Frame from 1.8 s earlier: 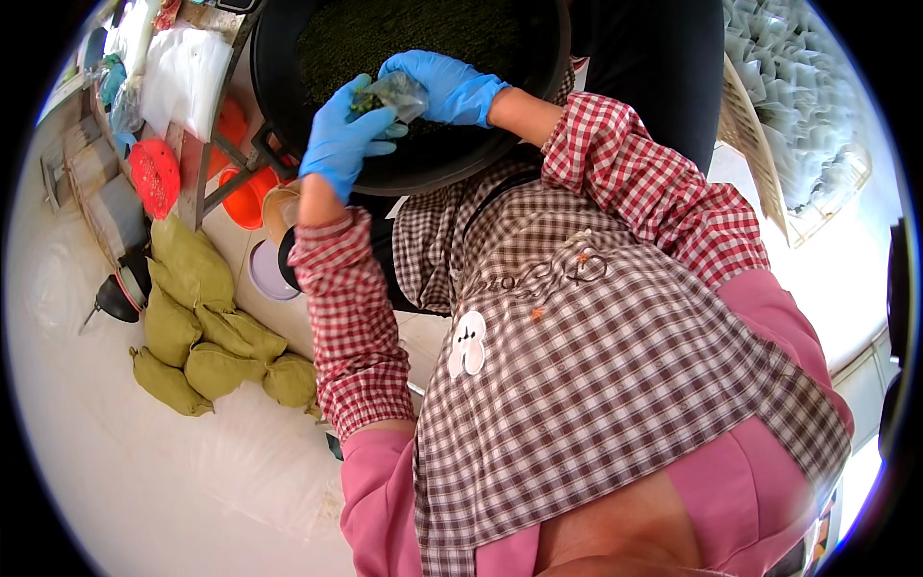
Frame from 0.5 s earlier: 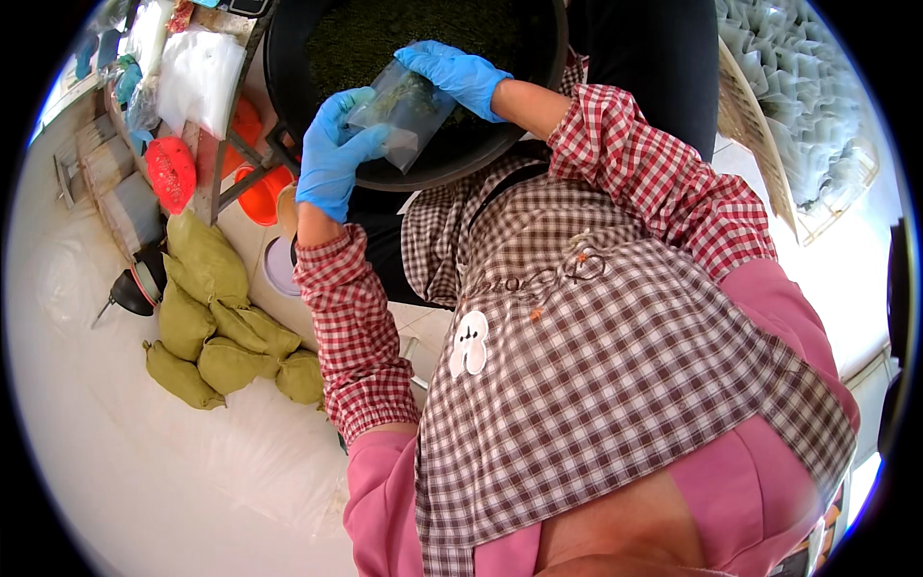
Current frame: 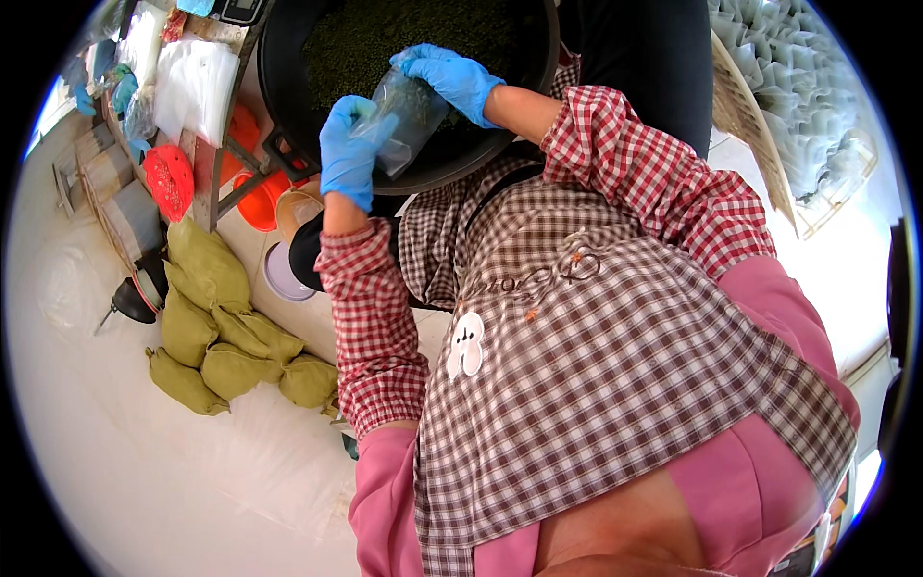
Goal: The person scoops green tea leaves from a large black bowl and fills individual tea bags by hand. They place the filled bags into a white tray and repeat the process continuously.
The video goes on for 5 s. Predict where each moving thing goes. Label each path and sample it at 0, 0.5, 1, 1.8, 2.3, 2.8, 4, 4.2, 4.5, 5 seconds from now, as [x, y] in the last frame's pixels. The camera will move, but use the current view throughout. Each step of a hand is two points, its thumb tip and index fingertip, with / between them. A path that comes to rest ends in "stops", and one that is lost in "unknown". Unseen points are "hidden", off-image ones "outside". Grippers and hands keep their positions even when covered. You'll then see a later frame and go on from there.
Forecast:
small clear plastic bag: [402, 120] [398, 78] [482, 73] [807, 176] hidden hidden hidden hidden hidden hidden
small clear plastic bag: hidden hidden hidden hidden hidden [160, 104] [452, 111] [432, 121] hidden hidden
clump of green tea leaves: [411, 105] [425, 72] hidden hidden hidden hidden hidden hidden hidden hidden
left hand: [392, 115]/[375, 124] [329, 114]/[318, 86] [436, 76]/[429, 40] [383, 114]/[379, 82] [192, 102]/[190, 101] [170, 108]/[172, 103] [437, 115]/[425, 96] [422, 93]/[415, 81] [442, 54]/[434, 41] [363, 141]/[376, 122]
right hand: [400, 63]/[387, 61] [425, 38]/[411, 33] [492, 121]/[466, 26] [816, 174]/[818, 185] [450, 43]/[443, 23] [383, 82]/[384, 75] [459, 124]/[468, 115] [420, 90]/[394, 70] outside [452, 22]/[446, 11]

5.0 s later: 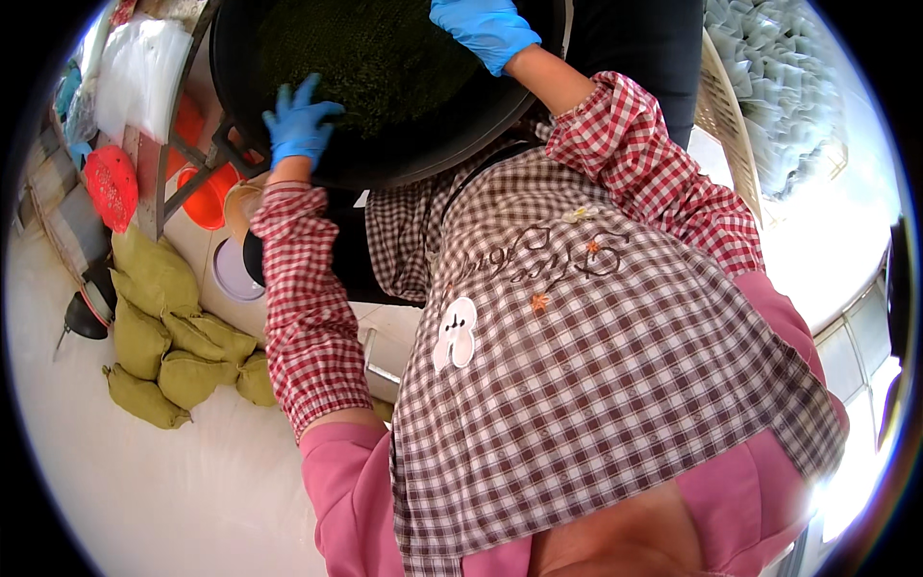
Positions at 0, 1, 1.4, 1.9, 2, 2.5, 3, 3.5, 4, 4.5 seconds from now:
small clear plastic bag: hidden [388, 62] [389, 37] [408, 11] [409, 12] [407, 13] [381, 69] [392, 90] [386, 99] [376, 116]
clump of green tea leaves: hidden [279, 96] [291, 92] hidden hidden hidden [294, 82] [362, 101] [344, 98] hidden
left hand: [322, 126]/[336, 106] [275, 100]/[269, 84] [267, 96]/[271, 88] [339, 77]/[316, 74] [335, 88]/[318, 79] [385, 79]/[372, 59] [289, 92]/[293, 74] [358, 108]/[357, 83] [356, 100]/[332, 62] [382, 109]/[382, 100]
right hand: [435, 0]/outside [417, 67]/[389, 49] [414, 53]/[396, 30] [425, 17]/[421, 9] [424, 17]/[422, 9] [425, 23]/[422, 14] [417, 78]/[379, 59] [430, 76]/[374, 64] [406, 94]/[362, 77] [391, 101]/[356, 82]

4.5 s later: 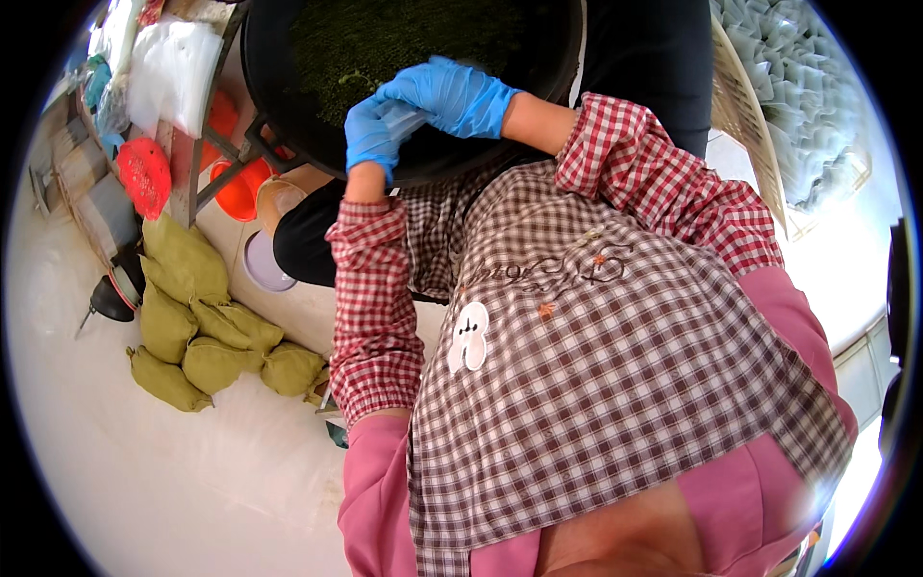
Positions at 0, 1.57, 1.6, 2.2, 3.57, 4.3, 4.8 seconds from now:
small clear plastic bag: [402, 118] [389, 103] [387, 110] [405, 95] hidden hidden hidden
clump of green tea leaves: hidden [402, 77] [397, 90] [421, 79] hidden hidden hidden
left hand: [408, 111]/[408, 103] [385, 94]/[375, 88] [385, 96]/[372, 92] [406, 96]/[387, 87] outside [325, 135]/[324, 96] [152, 90]/[149, 101]
right hand: [417, 104]/[381, 85] [411, 49]/[413, 15] [423, 18]/[426, 9] [410, 45]/[403, 27] unknown

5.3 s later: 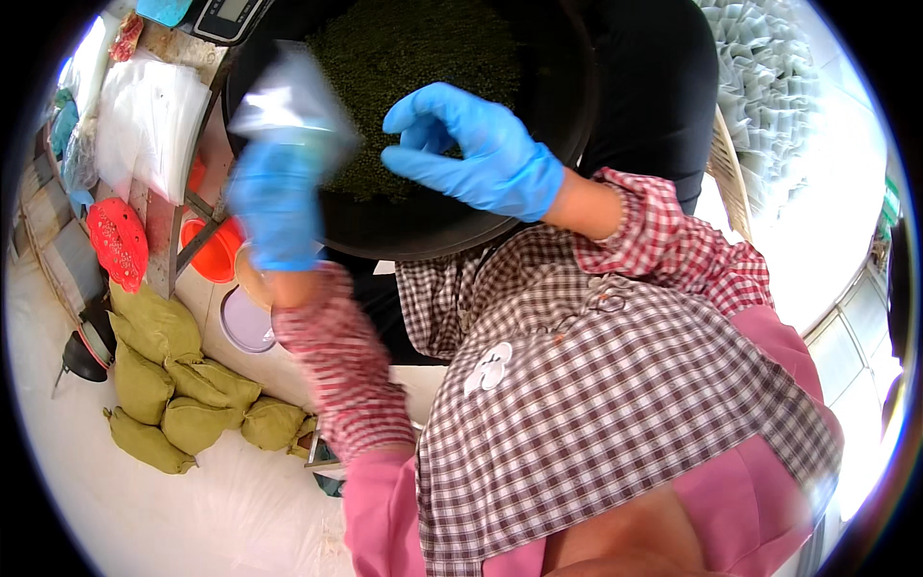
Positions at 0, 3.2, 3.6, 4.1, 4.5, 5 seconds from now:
small clear plastic bag: [293, 108] hidden [429, 105] [409, 152] [417, 123] [410, 137]
left hand: [292, 141]/[294, 118] [293, 214]/[297, 174] [301, 193]/[282, 185] [292, 184]/[290, 173] [267, 184]/[251, 173] [312, 170]/[303, 154]
right hand: [406, 161]/[404, 129] outside [431, 119]/[416, 91] [440, 150]/[407, 122] [443, 127]/[426, 102] [437, 142]/[419, 114]

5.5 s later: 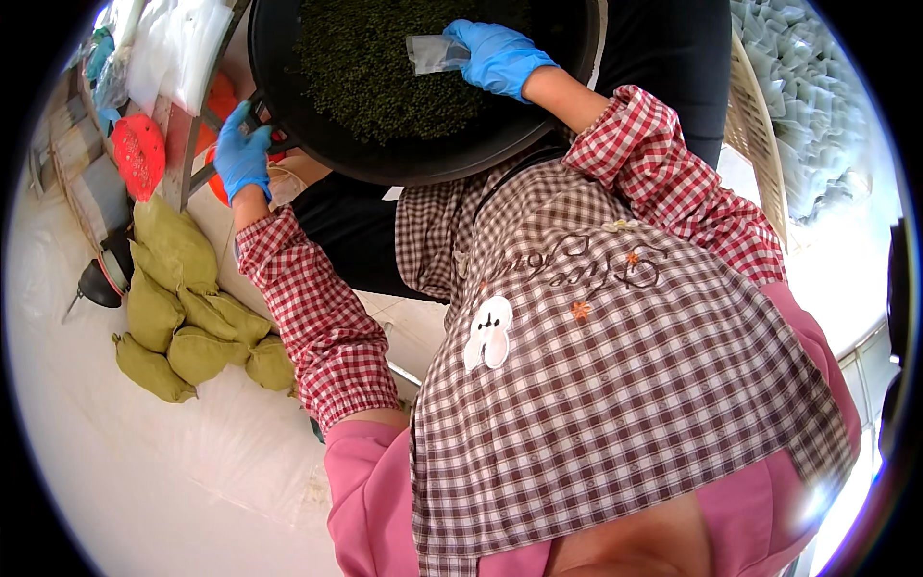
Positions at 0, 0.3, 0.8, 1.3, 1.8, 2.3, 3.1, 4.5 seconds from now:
small clear plastic bag: [437, 53] [438, 58] [431, 66] [439, 24] [433, 28] [418, 63] [409, 80] [409, 88]
clump of green tea leaves: hidden hidden hidden hidden [317, 51] [354, 109] [346, 115] [389, 102]
left hand: [269, 123]/[255, 101] [327, 84]/[316, 81] [290, 107]/[293, 106] [125, 154]/[119, 152] [325, 59]/[322, 53] [363, 109]/[360, 99] [331, 112]/[333, 99] [371, 104]/[371, 82]
right hand: [463, 59]/[453, 40] [463, 64]/[456, 46] [457, 70]/[447, 52] [457, 39]/[453, 15] [447, 49]/[445, 16] [446, 72]/[430, 48] [437, 88]/[403, 50] [416, 88]/[390, 65]

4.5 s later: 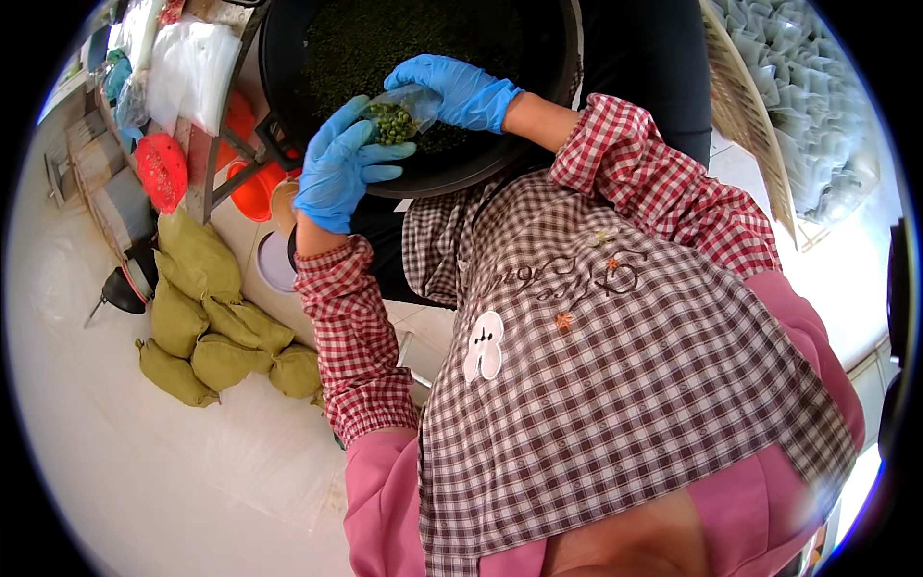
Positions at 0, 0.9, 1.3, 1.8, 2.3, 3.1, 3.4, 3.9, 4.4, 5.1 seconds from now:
small clear plastic bag: [407, 108] [400, 102] [384, 116] [413, 144] [383, 142] hidden hidden [837, 165] hidden hidden
clump of green tea leaves: [388, 123] [399, 102] [393, 107] [424, 129] hidden hidden hidden hidden hidden hidden
left hand: [369, 126]/[371, 104] [383, 113]/[384, 102] [386, 124]/[375, 121] [406, 134]/[389, 126] [352, 135]/[347, 123] outside [332, 28]/[327, 19] [362, 30]/[352, 14] [243, 123]/[235, 109] [168, 93]/[172, 87]
right hand: [415, 108]/[389, 87] [404, 102]/[377, 85] [416, 42]/[420, 20] [408, 82]/[405, 90] [403, 132]/[348, 79] unknown

